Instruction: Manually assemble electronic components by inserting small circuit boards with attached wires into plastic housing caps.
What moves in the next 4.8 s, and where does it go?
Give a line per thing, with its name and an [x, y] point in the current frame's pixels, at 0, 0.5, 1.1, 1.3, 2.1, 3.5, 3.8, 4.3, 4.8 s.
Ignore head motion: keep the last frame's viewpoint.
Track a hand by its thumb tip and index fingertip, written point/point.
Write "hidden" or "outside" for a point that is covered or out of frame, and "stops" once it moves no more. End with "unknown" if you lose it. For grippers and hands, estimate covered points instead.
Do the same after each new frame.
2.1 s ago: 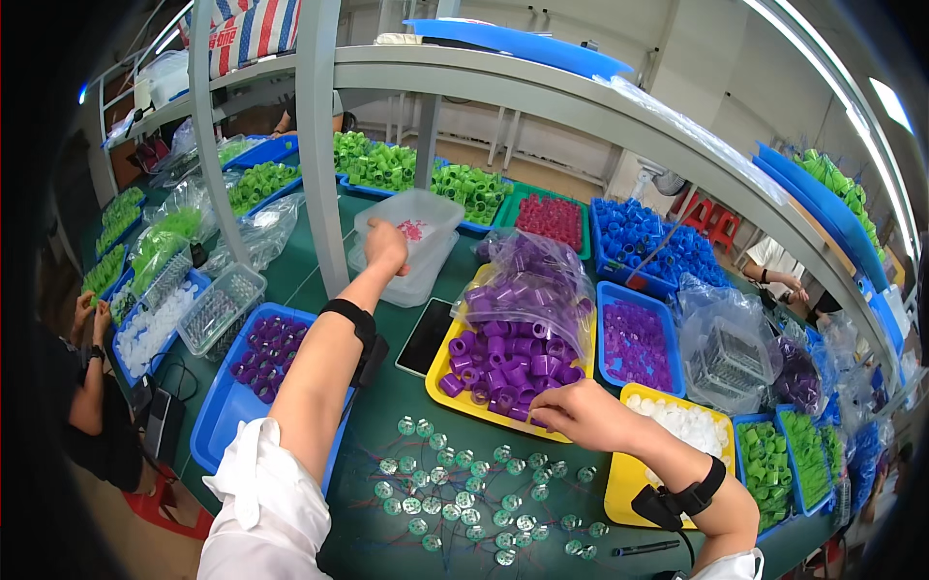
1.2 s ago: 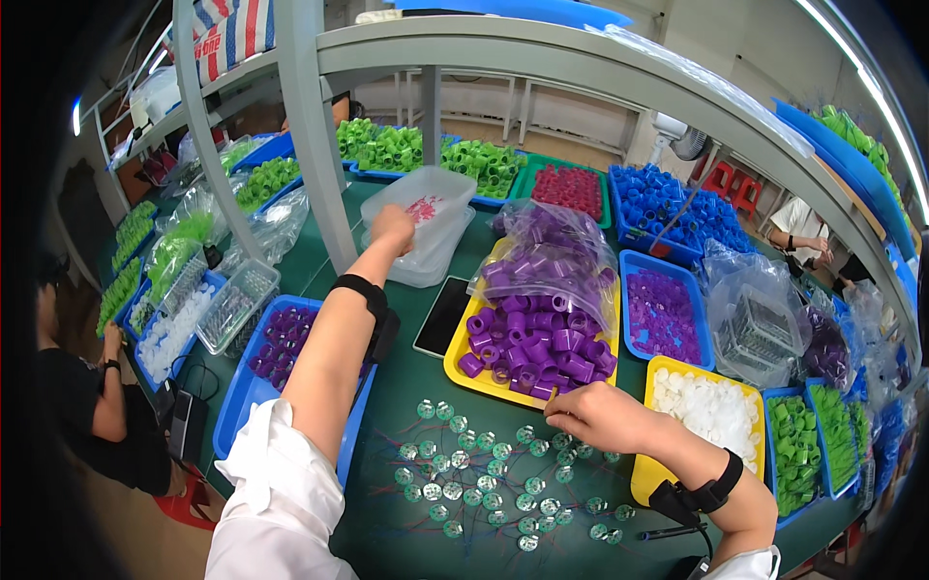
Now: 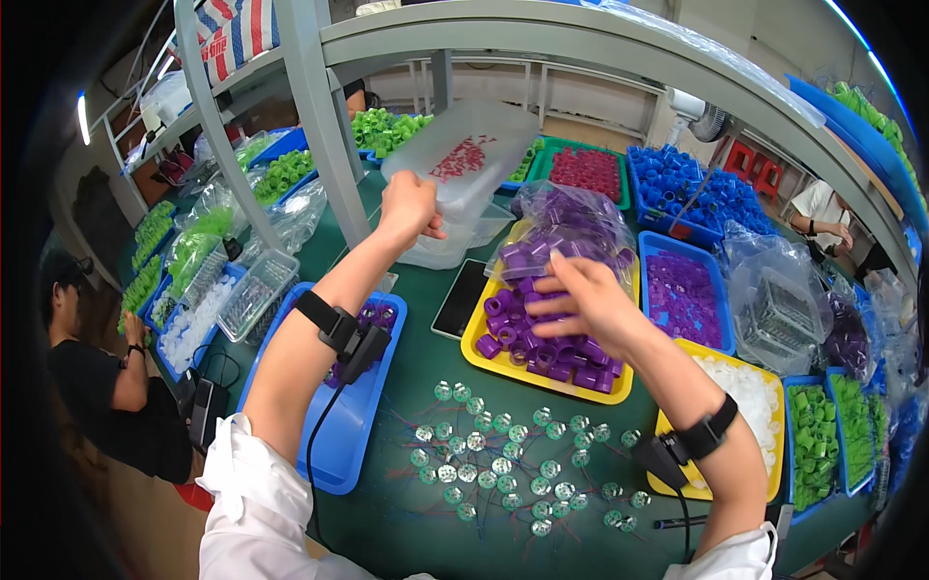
stack of translucent containers with pink bits: [462, 157] [464, 223] [467, 230] [467, 227] [471, 242] [464, 257] [473, 259] [501, 201] [561, 205]
single clear plastic container: hidden hidden hidden hidden hidden hidden hidden [454, 313] [422, 280]
left hand: [430, 185]/[431, 197] [428, 224]/[425, 245] [425, 251]/[407, 234] [425, 244]/[405, 244] [387, 227]/[434, 241] [404, 232]/[441, 231] [414, 236]/[425, 246] [400, 260]/[419, 261] [369, 297]/[404, 269]
right hand: [553, 253]/[545, 271] [486, 245]/[484, 261] [472, 271]/[468, 266] [472, 262]/[468, 259] [508, 260]/[496, 253] [519, 250]/[525, 251] [526, 261]/[543, 261] [551, 209]/[552, 215] [621, 212]/[616, 216]

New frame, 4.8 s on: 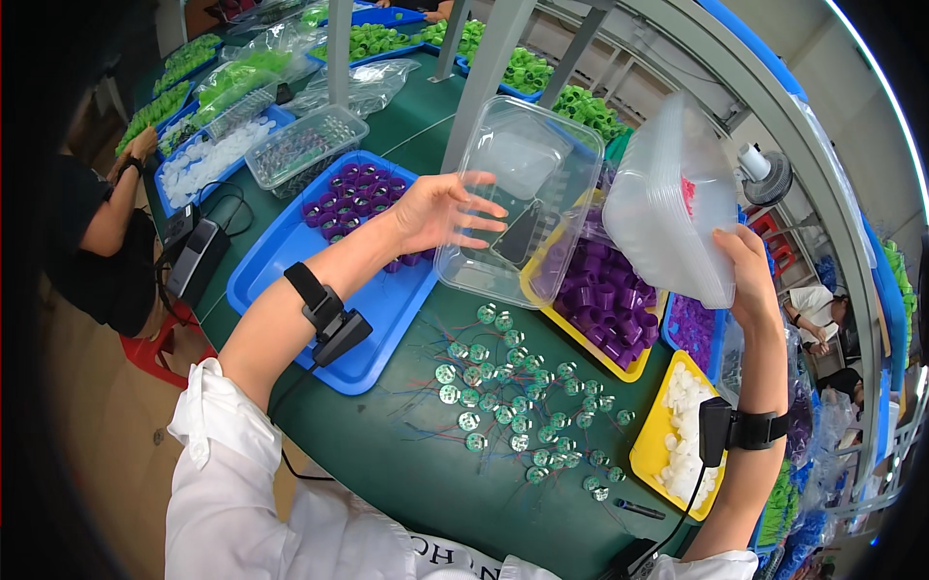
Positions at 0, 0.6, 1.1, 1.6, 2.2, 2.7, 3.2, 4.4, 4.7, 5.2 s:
stack of translucent containers with pink bits: [671, 200] [577, 212] [578, 217] [653, 202] [673, 234] [633, 221] [558, 247] [559, 252] [558, 254] [548, 256]
single clear plastic container: [520, 200] hidden hidden [532, 189] [522, 255] [523, 230] [520, 300] hidden hidden hidden
left hand: [468, 194]/[497, 182] [538, 164]/[569, 181] [530, 168]/[554, 192] [488, 171]/[489, 192] [513, 206]/[515, 188] [522, 188]/[504, 194] [524, 220]/[527, 238] [525, 212]/[548, 256] [537, 213]/[553, 255] [536, 242]/[530, 259]
right hand: [717, 232]/[705, 231] [627, 237]/[634, 238] [624, 244]/[632, 239] [698, 236]/[692, 228] [717, 269]/[712, 263] [676, 258]/[670, 251] [600, 273]/[601, 279] [602, 277]/[615, 276] [596, 278]/[611, 277] [572, 280]/[569, 280]

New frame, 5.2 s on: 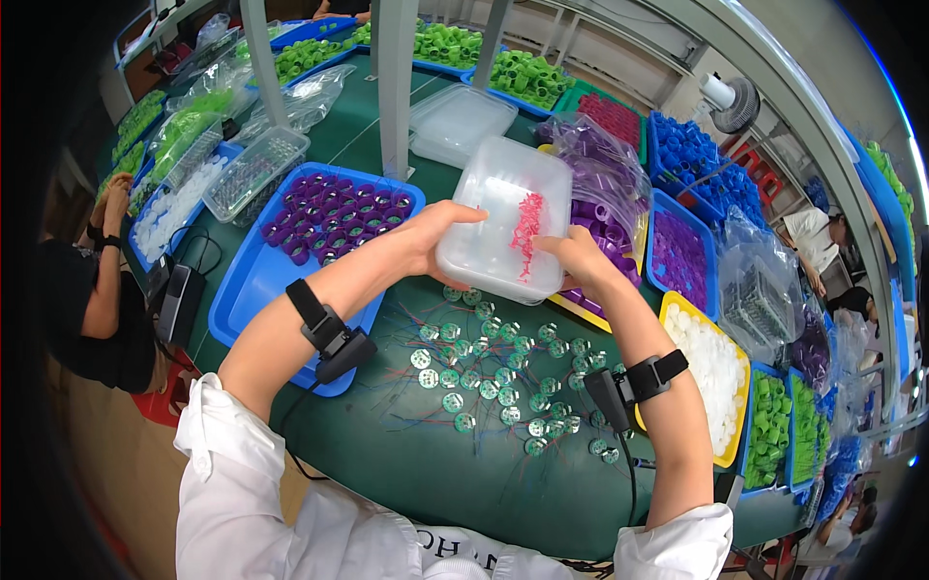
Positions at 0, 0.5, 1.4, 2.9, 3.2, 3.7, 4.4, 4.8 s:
stack of translucent containers with pink bits: [505, 220] [493, 214] [493, 132] [468, 107] stops
left hand: [484, 208]/[488, 227] [475, 203]/[483, 223] [479, 148]/[473, 155] [483, 69]/[470, 77] unknown
right hand: [533, 239]/[534, 241] [519, 242]/[524, 255] [543, 149]/[528, 174] [668, 392]/[675, 397] [634, 478]/[642, 469] [610, 495]/[620, 480] [620, 276]/[633, 257] [570, 401]/[595, 365]

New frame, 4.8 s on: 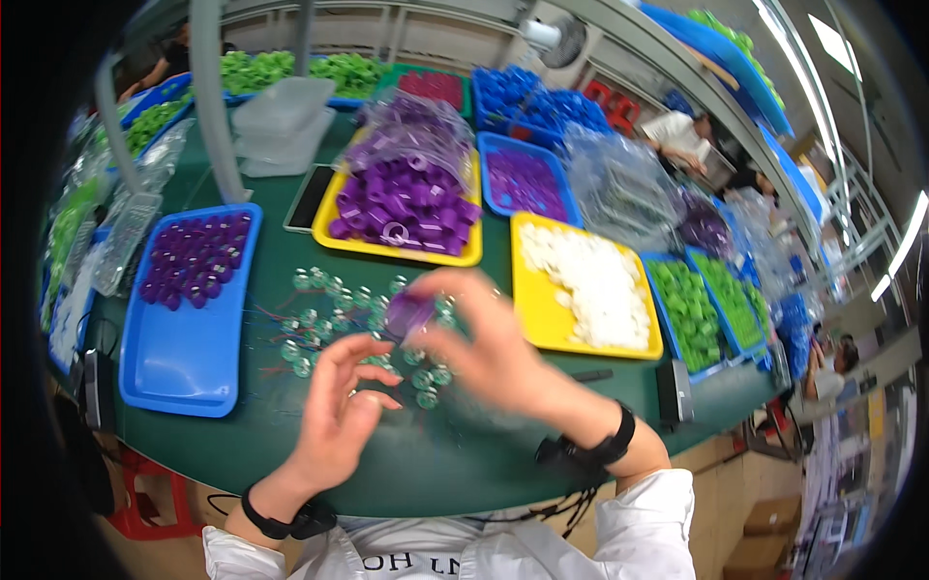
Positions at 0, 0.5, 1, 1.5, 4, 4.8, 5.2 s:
black pen tool with blue end: [591, 377] [591, 377] [604, 346] [624, 446] [764, 481] [638, 389] [656, 412]
black box with cables: [617, 436] [617, 436] [617, 436] [615, 434] [638, 387] [627, 372] [629, 391]
purple housing cap: [408, 315] [387, 472] [404, 449] [389, 430] [159, 499] [328, 500] [402, 486]
left hand: [377, 397]/[378, 347] [356, 474]/[413, 453] [393, 464]/[415, 430] [379, 419]/[402, 414] [242, 525]/[236, 480] [487, 533]/[486, 525] [406, 491]/[427, 476]
right hand: [425, 329]/[432, 282] [595, 383]/[578, 362] [608, 360]/[607, 351] [600, 459]/[645, 424] [755, 470]/[755, 454] [616, 394]/[649, 370] [636, 397]/[646, 387]

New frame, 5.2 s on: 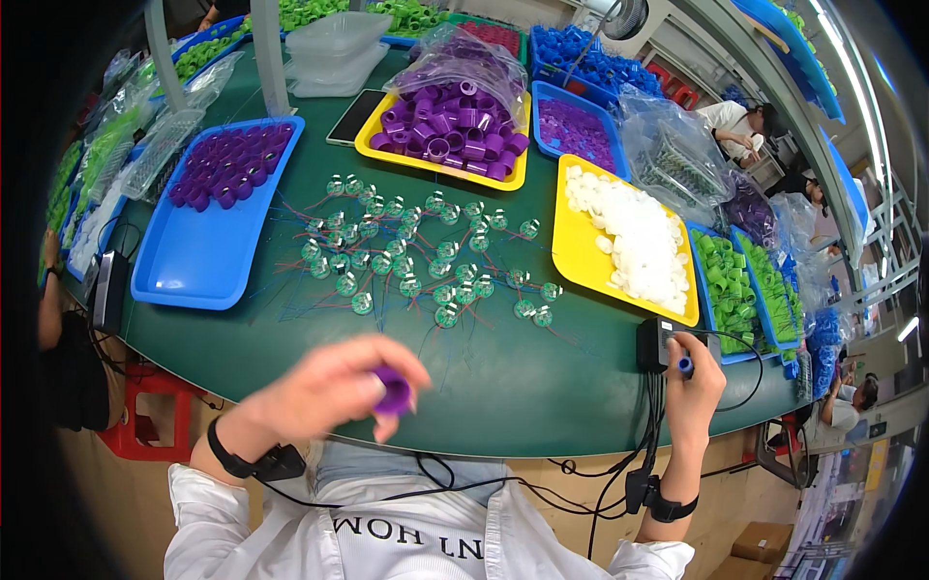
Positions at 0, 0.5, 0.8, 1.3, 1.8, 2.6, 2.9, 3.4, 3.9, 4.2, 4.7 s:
black pen tool with blue end: [685, 365] [556, 310] [557, 321] [593, 334] [551, 421] [527, 386] [556, 390] [544, 378] [640, 437] [482, 458] [503, 450]
purple housing cap: [389, 391] [410, 326] [398, 328] [408, 312] [449, 379] [495, 418] [510, 418] [490, 394] [449, 405] [466, 437] [466, 430]
round green circuit board with wires: [543, 316] [554, 315] [562, 315] [575, 314] [481, 370] hidden hidden hidden [443, 403] [464, 437] [399, 417]
left hand: [391, 396]/[420, 387] [374, 320]/[424, 297] [359, 323]/[410, 289] [371, 307]/[400, 275] [451, 411]/[439, 360] [494, 423]/[480, 385] [504, 417]/[479, 380] [490, 403]/[470, 357] [435, 367]/[463, 403] [452, 395]/[481, 437] [444, 393]/[464, 427]
right hand: [665, 346]/[676, 337] [543, 312]/[566, 320] [550, 330]/[563, 325] [584, 336]/[586, 326] [488, 384]/[498, 378] [513, 401]/[484, 397] [515, 413]/[487, 398] [544, 393]/[489, 385] [788, 461]/[711, 490] [651, 557]/[586, 520] [514, 470]/[529, 476]

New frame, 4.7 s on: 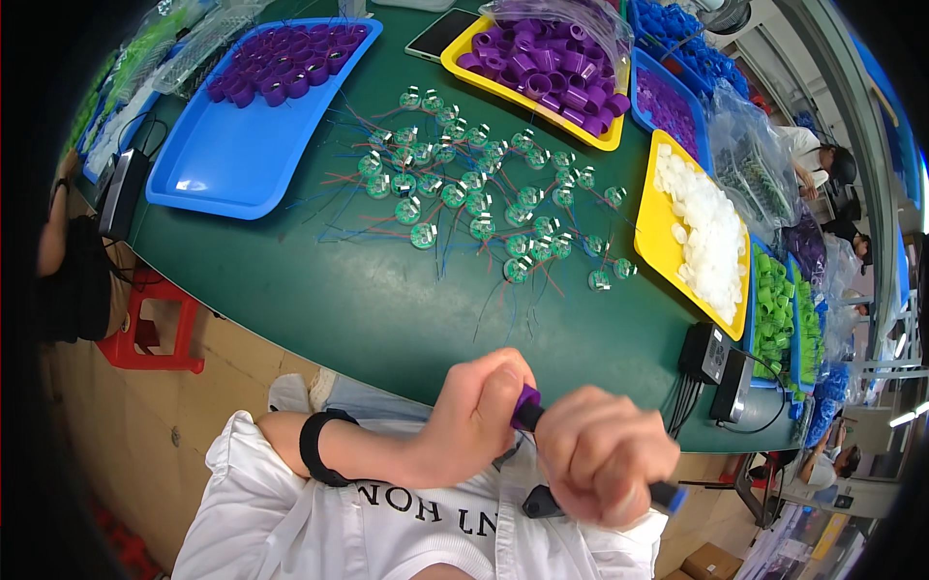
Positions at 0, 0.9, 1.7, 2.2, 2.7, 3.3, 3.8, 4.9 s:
black pen tool with blue end: [598, 455] [715, 391] [645, 205] [644, 199] [686, 290] [623, 423] [663, 468] [597, 464]
purple housing cap: [524, 407] [350, 320] hidden hidden [281, 252] stops
round green circuit board with wires: [460, 384] [353, 318] hidden hidden [278, 249] stops
purple housing cap: hidden hidden hidden hidden [554, 284] [507, 379] [508, 437] [504, 395]
round green circuit board with wires: [614, 196] [614, 196] [614, 196] [621, 183] [639, 269] [546, 395] [593, 442] [534, 410]
left hand: [518, 366]/[526, 406] [377, 351]/[357, 296] [414, 134]/[406, 89] [535, 100]/[536, 80] [551, 284]/[570, 283] [539, 364]/[532, 384] [502, 451]/[535, 396] [510, 422]/[533, 371]
right hand: [623, 488]/[608, 483] [779, 379]/[753, 412] [618, 194]/[626, 190] [631, 188]/[629, 181] [642, 260]/[643, 253] [554, 414]/[568, 396] [575, 457]/[613, 442] [523, 426]/[539, 401]

